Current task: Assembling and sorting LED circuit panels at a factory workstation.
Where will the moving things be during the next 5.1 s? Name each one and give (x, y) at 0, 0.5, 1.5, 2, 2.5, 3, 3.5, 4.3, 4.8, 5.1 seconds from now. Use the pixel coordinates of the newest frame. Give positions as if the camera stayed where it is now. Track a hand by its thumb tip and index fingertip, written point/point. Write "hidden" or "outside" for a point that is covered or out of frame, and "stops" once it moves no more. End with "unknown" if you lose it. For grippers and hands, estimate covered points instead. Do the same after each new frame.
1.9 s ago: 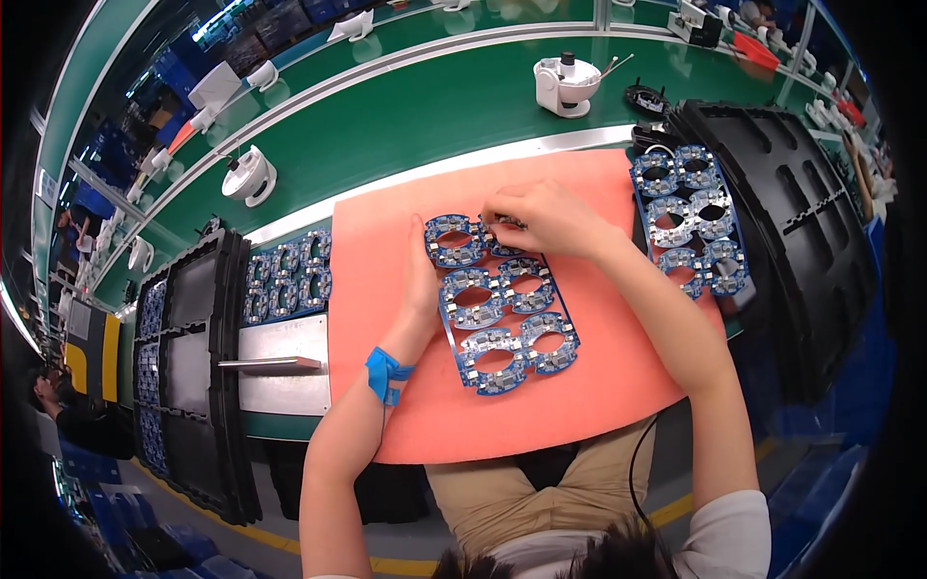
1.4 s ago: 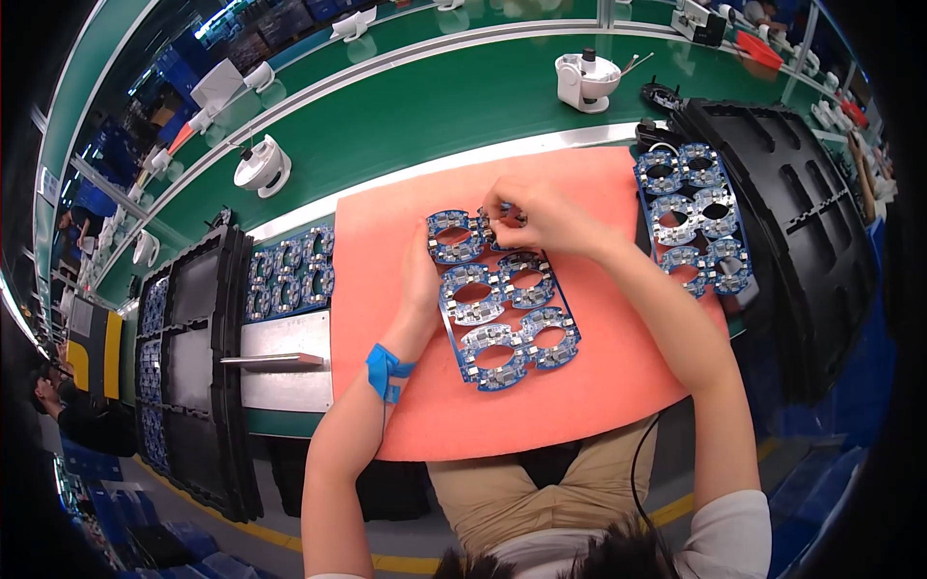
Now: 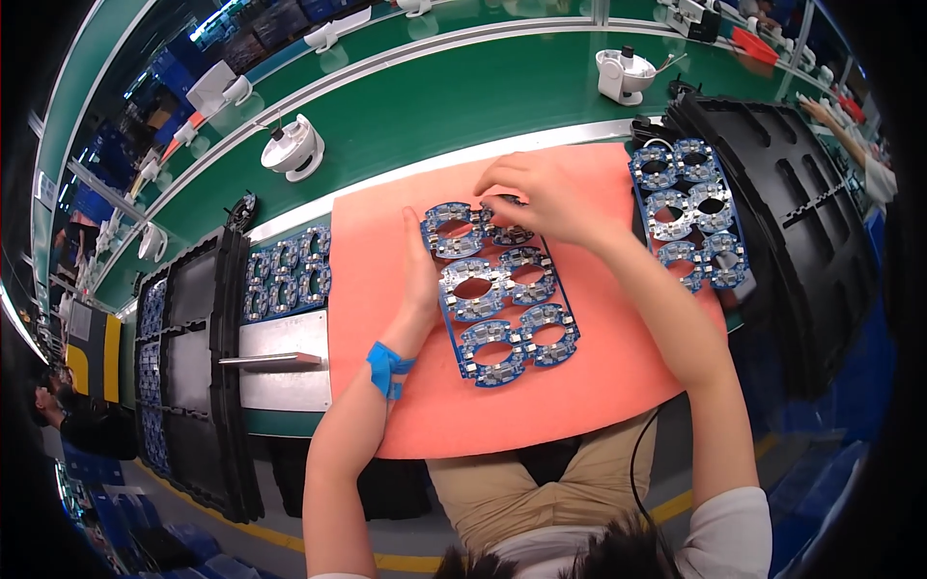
blue six-ring LED circuit panel: (500, 289) (493, 286) (483, 279) (479, 278) (453, 264) (460, 250) stops
left hand: (404, 208)/(472, 214) (405, 211)/(452, 214) (394, 209)/(438, 209) (390, 209)/(431, 208) (369, 207)/(411, 191) (388, 202)/(419, 186) (386, 202)/(426, 181) (375, 204)/(428, 189) (374, 205)/(433, 196) (375, 202)/(424, 195)
right hand: (491, 205)/(486, 193) (515, 211)/(508, 200) (511, 202)/(504, 191) (508, 210)/(505, 200) (495, 236)/(482, 222) (479, 242)/(468, 229) (463, 237)/(462, 227) (430, 257)/(421, 244) (431, 265)/(424, 256) (427, 270)/(422, 256)

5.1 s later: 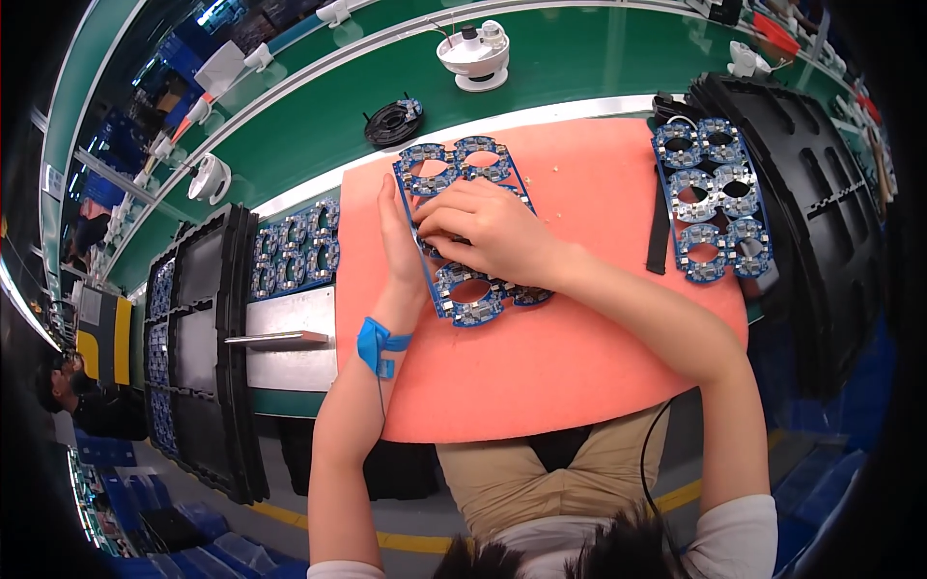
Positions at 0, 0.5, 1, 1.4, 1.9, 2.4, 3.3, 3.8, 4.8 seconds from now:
blue six-ring LED circuit panel: (469, 227) (470, 227) (472, 227) (473, 226) (473, 224) (474, 223) (464, 219) (458, 213) (458, 183)
left hand: (381, 176)/(433, 168) (384, 174)/(454, 157) (389, 173)/(449, 160) (391, 176)/(436, 159) (395, 176)/(444, 165) (401, 176)/(453, 165) (387, 180)/(430, 162) (383, 179)/(415, 160) (395, 180)/(406, 155)
right hand: (435, 246)/(430, 231) (461, 246)/(456, 235) (461, 220)/(458, 208) (481, 220)/(475, 209) (484, 222)/(483, 210) (507, 214)/(492, 199) (527, 203)/(518, 188) (512, 198)/(509, 185) (487, 239)/(481, 227)

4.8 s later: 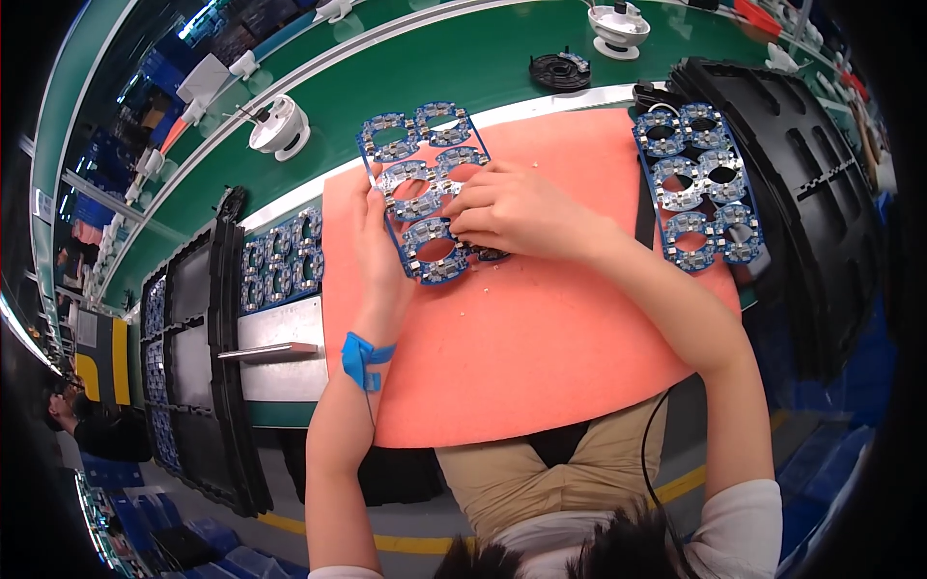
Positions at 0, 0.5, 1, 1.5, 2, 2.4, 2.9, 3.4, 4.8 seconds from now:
blue six-ring LED circuit panel: (436, 185) (440, 181) (439, 182) (439, 181) (441, 181) (440, 182) (435, 186) (433, 179) (427, 169)
left hand: (373, 186)/(383, 161) (370, 186)/(388, 152) (364, 189)/(389, 153) (369, 189)/(385, 153) (371, 185)/(411, 164) (362, 183)/(408, 156) (378, 186)/(420, 166) (391, 188)/(382, 154) (389, 187)/(368, 146)
right hand: (468, 240)/(462, 228) (450, 234)/(445, 224) (431, 252)/(427, 240) (432, 248)/(430, 233) (459, 241)/(459, 233) (468, 242)/(467, 235) (460, 246)/(438, 238) (488, 229)/(477, 223) (478, 234)/(478, 214)

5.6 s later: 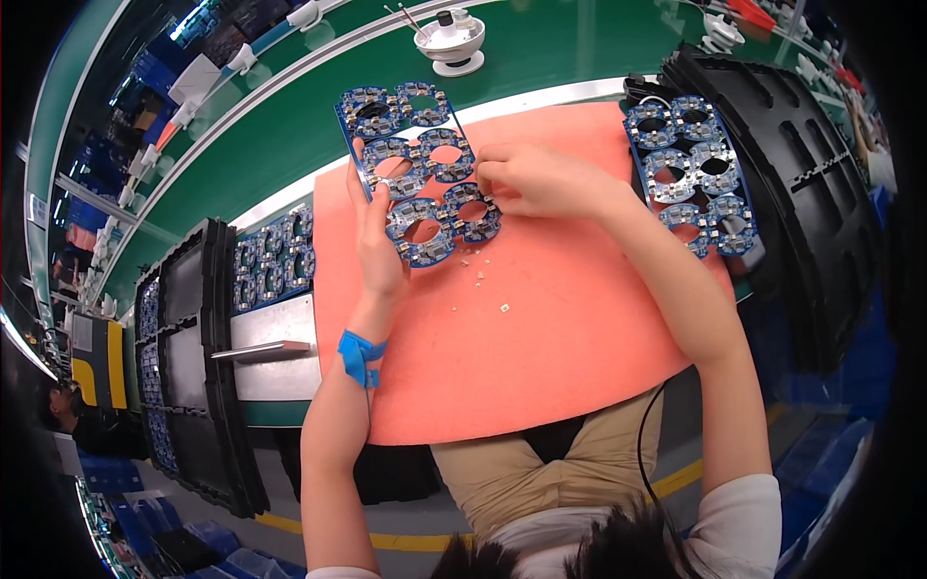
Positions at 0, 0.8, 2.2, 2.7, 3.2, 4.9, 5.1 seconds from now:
blue six-ring LED circuit panel: (419, 165) (416, 166) (379, 150) (400, 146) (235, 254) (200, 333) (202, 329)
left hand: (382, 183)/(363, 143) (377, 183)/(358, 143) (337, 188)/(315, 150) (363, 201)/(352, 155) (454, 213)/(449, 186) (470, 209)/(460, 185) (473, 209)/(463, 184)
right hand: (504, 200)/(493, 189) (502, 210)/(496, 197) (503, 161)/(505, 164) (479, 124)/(458, 129) (253, 173)/(250, 183) (186, 290)/(192, 285) (191, 286)/(197, 279)

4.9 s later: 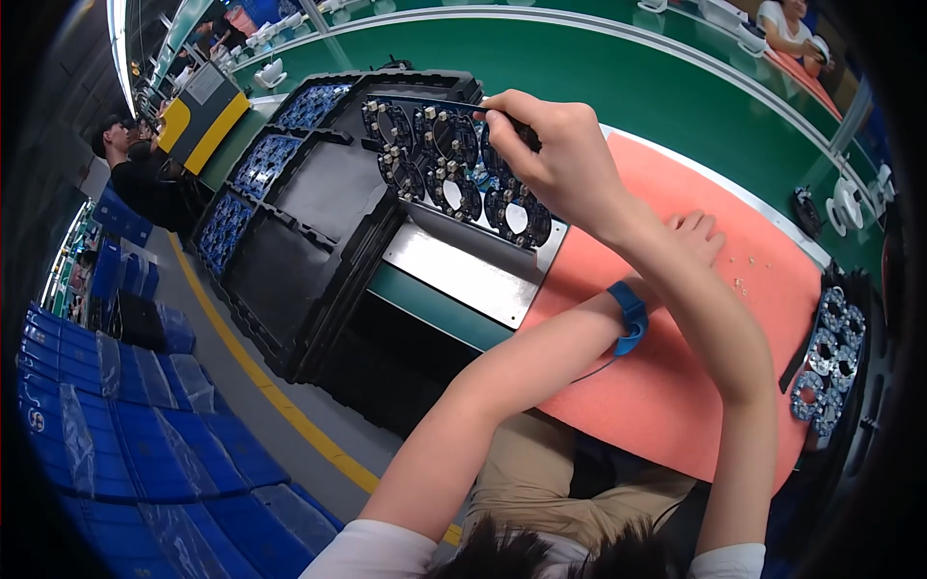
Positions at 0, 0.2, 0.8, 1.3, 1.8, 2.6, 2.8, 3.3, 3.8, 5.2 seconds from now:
blue six-ring LED circuit panel: (458, 168) (462, 166) (476, 166) (485, 168) (497, 181) (656, 131) (675, 148) (671, 153) (671, 158) (630, 122)
thin blue circuit board edge strip: hidden hidden hidden hidden hidden hidden hidden hidden (585, 216) (767, 218)
left hand: (708, 264)/(714, 241) (709, 266)/(715, 242) (708, 266)/(713, 242) (710, 265)/(713, 243) (709, 265)/(713, 240) (619, 119)/(618, 103) (661, 170)/(637, 127) (664, 161)/(636, 133) (661, 171)/(625, 137) (637, 140)/(573, 106)
right hand: (495, 117)/(493, 118) (503, 119)/(502, 118) (522, 118)/(536, 136) (535, 110)/(521, 119) (553, 138)/(539, 149) (716, 115)/(705, 118) (627, 121)/(610, 100) (563, 260)/(558, 251) (731, 188)/(723, 182) (786, 261)/(786, 257)

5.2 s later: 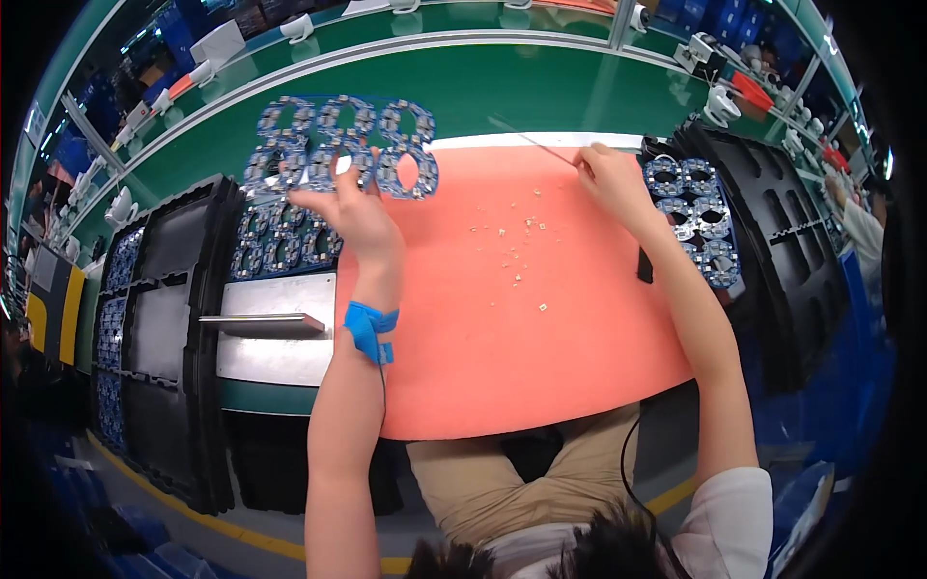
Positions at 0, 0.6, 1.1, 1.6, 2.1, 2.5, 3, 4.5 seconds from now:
blue six-ring LED circuit panel: (342, 149) (359, 173) (371, 185) (387, 187) (390, 185) (394, 187) (366, 163) (354, 171)
thin blue circuit board edge strip: (539, 145) (523, 206) (523, 211) (578, 174) (567, 185) (603, 178) (594, 180) (470, 223)
left hand: (351, 163)/(290, 166) (359, 182)/(318, 188) (363, 193)/(336, 197) (374, 190)/(333, 196) (378, 186)/(348, 183) (378, 191)/(354, 185) (341, 174)/(326, 178) (339, 182)/(313, 187)
right hand: (582, 169)/(581, 166) (587, 226)/(581, 218) (588, 233)/(582, 223) (622, 213)/(621, 213) (611, 222)/(611, 219) (624, 205)/(629, 207) (625, 215)/(626, 214) (533, 216)/(525, 211)

